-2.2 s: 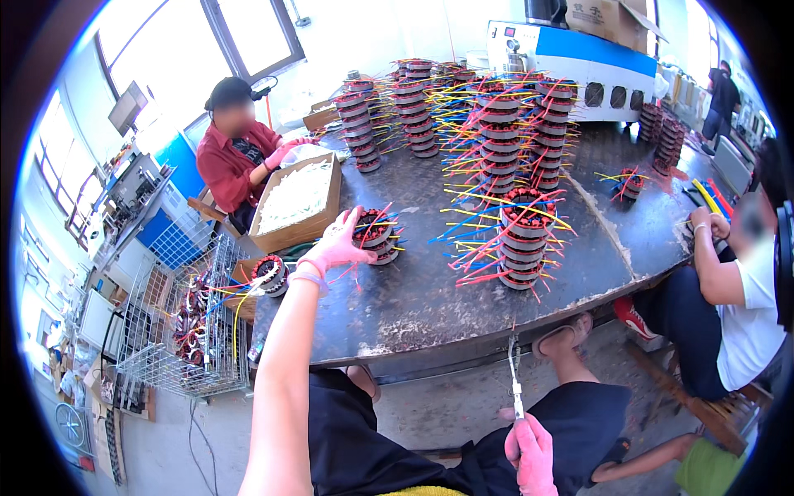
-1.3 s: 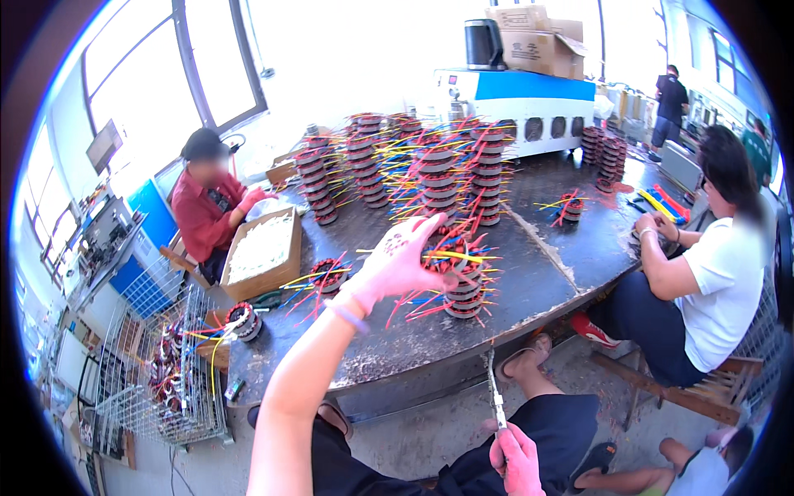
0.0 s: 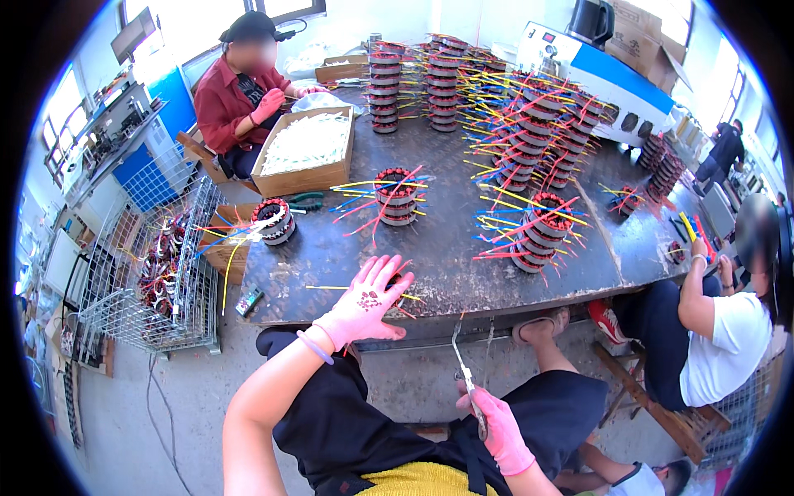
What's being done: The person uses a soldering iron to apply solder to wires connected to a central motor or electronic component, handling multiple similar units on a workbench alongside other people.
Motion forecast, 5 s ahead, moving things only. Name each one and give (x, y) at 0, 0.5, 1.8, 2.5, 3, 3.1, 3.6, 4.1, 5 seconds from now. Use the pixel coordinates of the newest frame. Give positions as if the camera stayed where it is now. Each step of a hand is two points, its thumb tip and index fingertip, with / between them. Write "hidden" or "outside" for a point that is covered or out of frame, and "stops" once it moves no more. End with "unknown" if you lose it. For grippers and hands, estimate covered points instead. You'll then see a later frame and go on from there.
soldering torch with white-wrapped neck: (468, 378) (468, 378) (444, 375) (442, 375) stops
left hand: (401, 333)/(412, 273) (392, 322)/(389, 257) (384, 321)/(390, 261) stops
right hand: (477, 394)/(459, 401) (478, 392)/(459, 402) (453, 395)/(438, 399) (450, 397)/(436, 400) stops

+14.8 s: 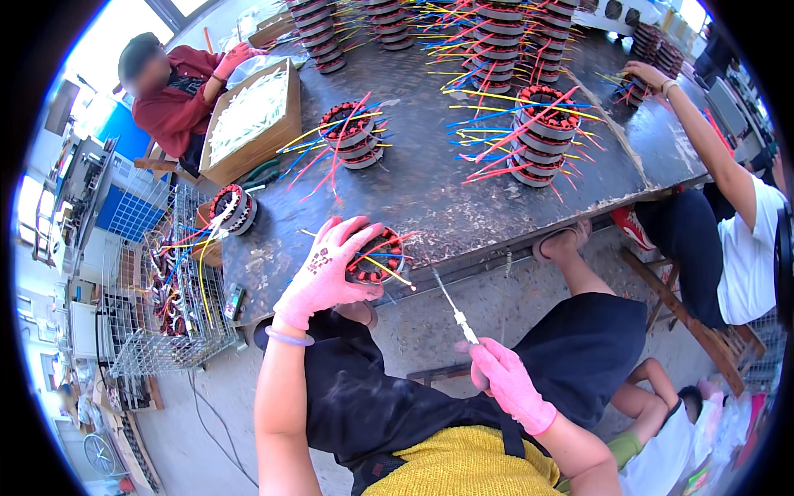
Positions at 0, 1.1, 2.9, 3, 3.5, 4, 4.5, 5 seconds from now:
stator with red windings and colored lead wires: (373, 257) (375, 256) (370, 239) (370, 239) (370, 237) (370, 242) (371, 246) (372, 258)
soldering torch with white-wrapped neck: (460, 319) (483, 315) (458, 330) (459, 330) (458, 330) (457, 330) (472, 322) (465, 321)
left hand: (375, 291)/(381, 228) (411, 251)/(415, 248) (385, 266)/(366, 196) stops
right hand: (475, 347)/(458, 350) (495, 342)/(475, 343) (480, 359)/(456, 368) (480, 358)/(455, 367) (479, 359)/(455, 368) (477, 359)/(454, 368) (491, 352)/(465, 359) (479, 351)/(464, 351)

